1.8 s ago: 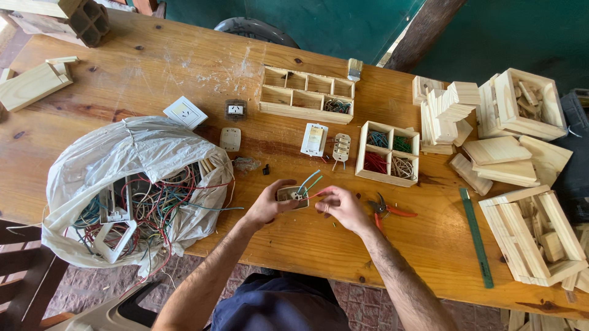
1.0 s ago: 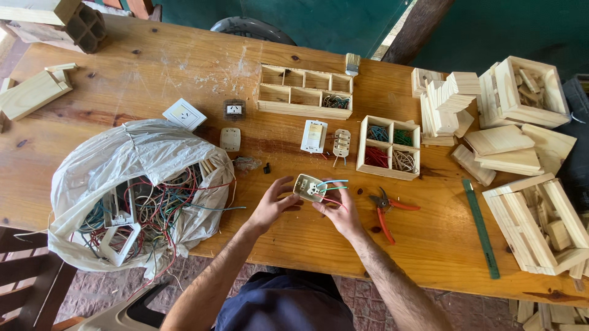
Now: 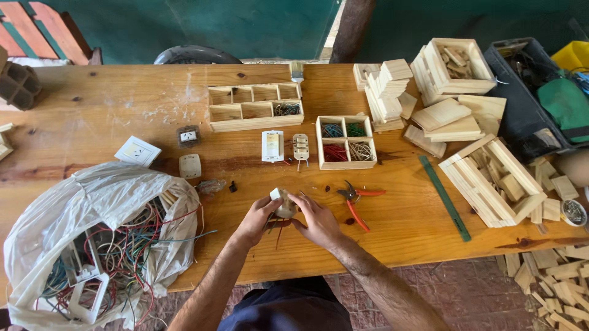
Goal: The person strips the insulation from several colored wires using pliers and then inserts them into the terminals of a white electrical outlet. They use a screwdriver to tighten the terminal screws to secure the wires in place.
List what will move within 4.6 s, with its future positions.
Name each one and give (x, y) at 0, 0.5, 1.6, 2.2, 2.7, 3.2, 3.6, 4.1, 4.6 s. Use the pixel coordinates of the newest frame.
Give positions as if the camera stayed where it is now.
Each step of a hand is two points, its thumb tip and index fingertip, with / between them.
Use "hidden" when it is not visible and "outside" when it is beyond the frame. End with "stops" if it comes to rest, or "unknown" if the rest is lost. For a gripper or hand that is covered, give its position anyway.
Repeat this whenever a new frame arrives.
white outlet box with colored wires: (283, 204) (295, 202) (268, 197) (282, 200) (278, 213) (277, 216) stops
light blue wire piece: (206, 234) (206, 234) (206, 234) (206, 234) (206, 234) (206, 234) (206, 234) (206, 232) (195, 245)
left hand: (285, 197)/(283, 196) (294, 198)/(295, 193) (270, 202)/(270, 197) (282, 213)/(275, 206) (271, 215)/(266, 208) (265, 217)/(263, 209) (254, 223)/(253, 216) (209, 247)/(211, 242) (200, 243)/(203, 240)
right hand: (292, 217)/(287, 195) (303, 205)/(309, 187) (279, 193)/(278, 179) (293, 194)/(288, 187) (289, 205)/(285, 198) (281, 210)/(280, 201) (269, 205)/(268, 199) (216, 234)/(213, 226) (218, 252)/(218, 252)

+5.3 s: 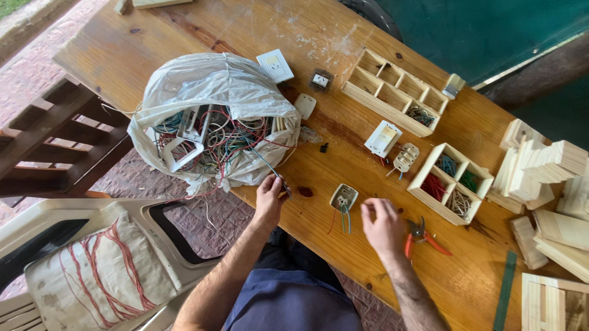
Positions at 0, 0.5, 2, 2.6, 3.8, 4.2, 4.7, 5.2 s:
orange-handled cutting pliers: (418, 234) (417, 234) (296, 189) (282, 180) (270, 179) stops
light blue wire piece: (278, 177) (283, 176) (259, 185) (254, 181) (251, 182) stops
left hand: (280, 178)/(284, 177) (280, 173)/(283, 171) (263, 185)/(267, 184) (258, 187)/(261, 186) (253, 180)/(259, 185) stops
right hand: (363, 207)/(362, 207) (392, 237)/(413, 222) (288, 199)/(299, 192) (277, 188)/(285, 186) (268, 189)/(273, 183) (268, 190)/(269, 184) (262, 189)/(268, 184) (261, 190)/(266, 184)

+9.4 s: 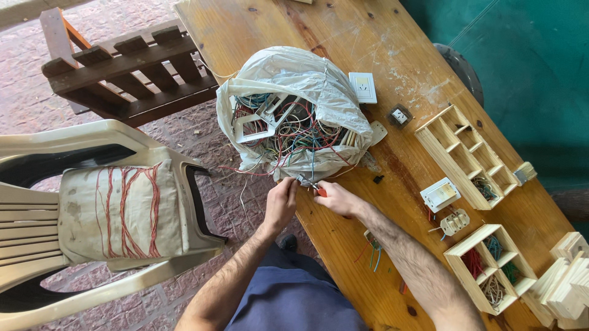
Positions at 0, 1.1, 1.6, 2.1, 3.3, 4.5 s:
orange-handled cutting pliers: (316, 188) (421, 256) (406, 273) (398, 270) (397, 252) (396, 247)
light blue wire piece: (297, 182) (362, 234) (362, 244) (373, 239) (390, 229) (389, 225)
left hand: (296, 184)/(298, 184) (367, 229)/(365, 228) (370, 237)/(368, 236) (377, 239)/(375, 239) (397, 235)/(394, 236) (390, 229)/(390, 230)
right hand: (313, 200)/(317, 198) (409, 251)/(407, 249) (395, 279)/(395, 275) (391, 275)/(394, 277) (395, 262)/(394, 260) (390, 255)/(392, 255)

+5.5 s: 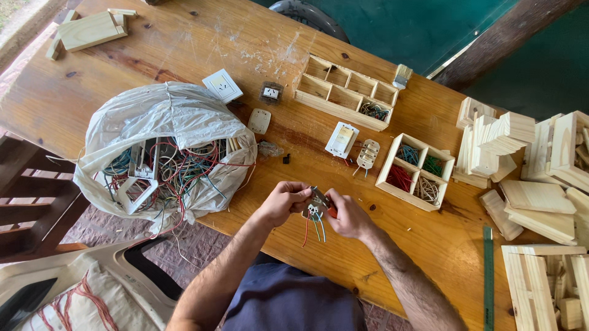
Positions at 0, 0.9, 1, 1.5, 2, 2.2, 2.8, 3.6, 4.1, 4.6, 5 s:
orange-handled cutting pliers: (328, 205) (327, 204) (327, 203) (329, 203) (329, 203) (341, 193) (345, 199) (368, 194) (371, 205) (368, 205) (374, 206)
light blue wire piece: (308, 191) (310, 188) (310, 185) (311, 184) (313, 184) (316, 186) (321, 191) (302, 190) (303, 190) (298, 189) (313, 193)
left hand: (311, 191)/(312, 194) (312, 188)/(314, 194) (316, 191)/(315, 186) (313, 184)/(314, 185) (315, 184)/(321, 185) (315, 185)/(324, 180) (320, 194)/(320, 193) (313, 188)/(326, 186) (308, 195)/(313, 191) (309, 193)/(308, 189) (317, 194)/(315, 192)
right hand: (324, 216)/(326, 208) (318, 211)/(321, 206) (316, 211)/(321, 207) (321, 209)/(325, 205) (317, 208)/(323, 206) (326, 203)/(327, 201) (325, 198)/(323, 188) (355, 196)/(355, 195) (362, 214)/(374, 208) (356, 206)/(374, 194) (314, 205)/(311, 202)

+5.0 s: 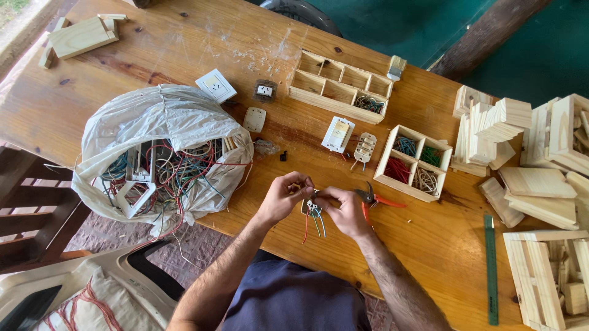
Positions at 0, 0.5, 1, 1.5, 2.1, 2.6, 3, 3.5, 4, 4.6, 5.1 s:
white outlet box with colored wires: (312, 204) (312, 204) (312, 204) (312, 204) (312, 204) (312, 204) (312, 204) (313, 202) (317, 198) (309, 197) (303, 193)
red-handled screwdriver: (353, 212) (353, 212) (353, 212) (353, 212) (353, 212) (353, 212) (353, 212) (353, 212) (354, 209) (358, 200) (356, 214)
light blue wire piece: (311, 188) (314, 192) (315, 192) (319, 192) (320, 191) (318, 193) (331, 198) (336, 211) (339, 215) stops
left hand: (315, 190)/(313, 188) (314, 190)/(311, 189) (312, 190)/(313, 187) (319, 194)/(317, 194) (319, 186)/(319, 186) (317, 188)/(317, 189) (309, 185)/(310, 180) (302, 216)/(313, 181) (314, 214)/(314, 182) (308, 204)/(314, 178) (293, 190)/(315, 177)
right hand: (313, 200)/(310, 197) (313, 203)/(319, 200) (310, 204)/(319, 199) (313, 204)/(318, 202) (316, 195)/(317, 197) (313, 199)/(317, 201) (326, 201)/(329, 198) (333, 212)/(335, 208) (350, 203)/(351, 202) (352, 208)/(353, 204) (348, 209)/(341, 206)

